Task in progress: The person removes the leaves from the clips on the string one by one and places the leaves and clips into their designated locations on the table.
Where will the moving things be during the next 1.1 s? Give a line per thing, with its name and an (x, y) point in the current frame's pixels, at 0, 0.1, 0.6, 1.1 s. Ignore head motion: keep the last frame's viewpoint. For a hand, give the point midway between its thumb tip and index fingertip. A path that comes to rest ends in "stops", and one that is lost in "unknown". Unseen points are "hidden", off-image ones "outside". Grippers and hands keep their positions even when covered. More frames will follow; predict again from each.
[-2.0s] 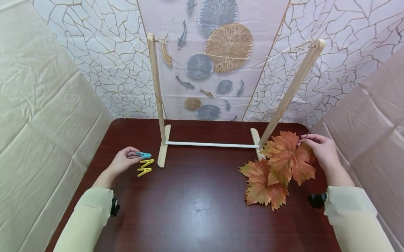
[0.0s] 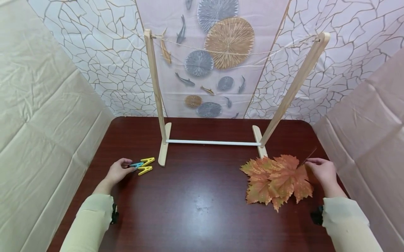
left hand: (139, 165) (138, 164) (137, 150) (150, 138)
right hand: (310, 161) (312, 164) (314, 155) (311, 138)

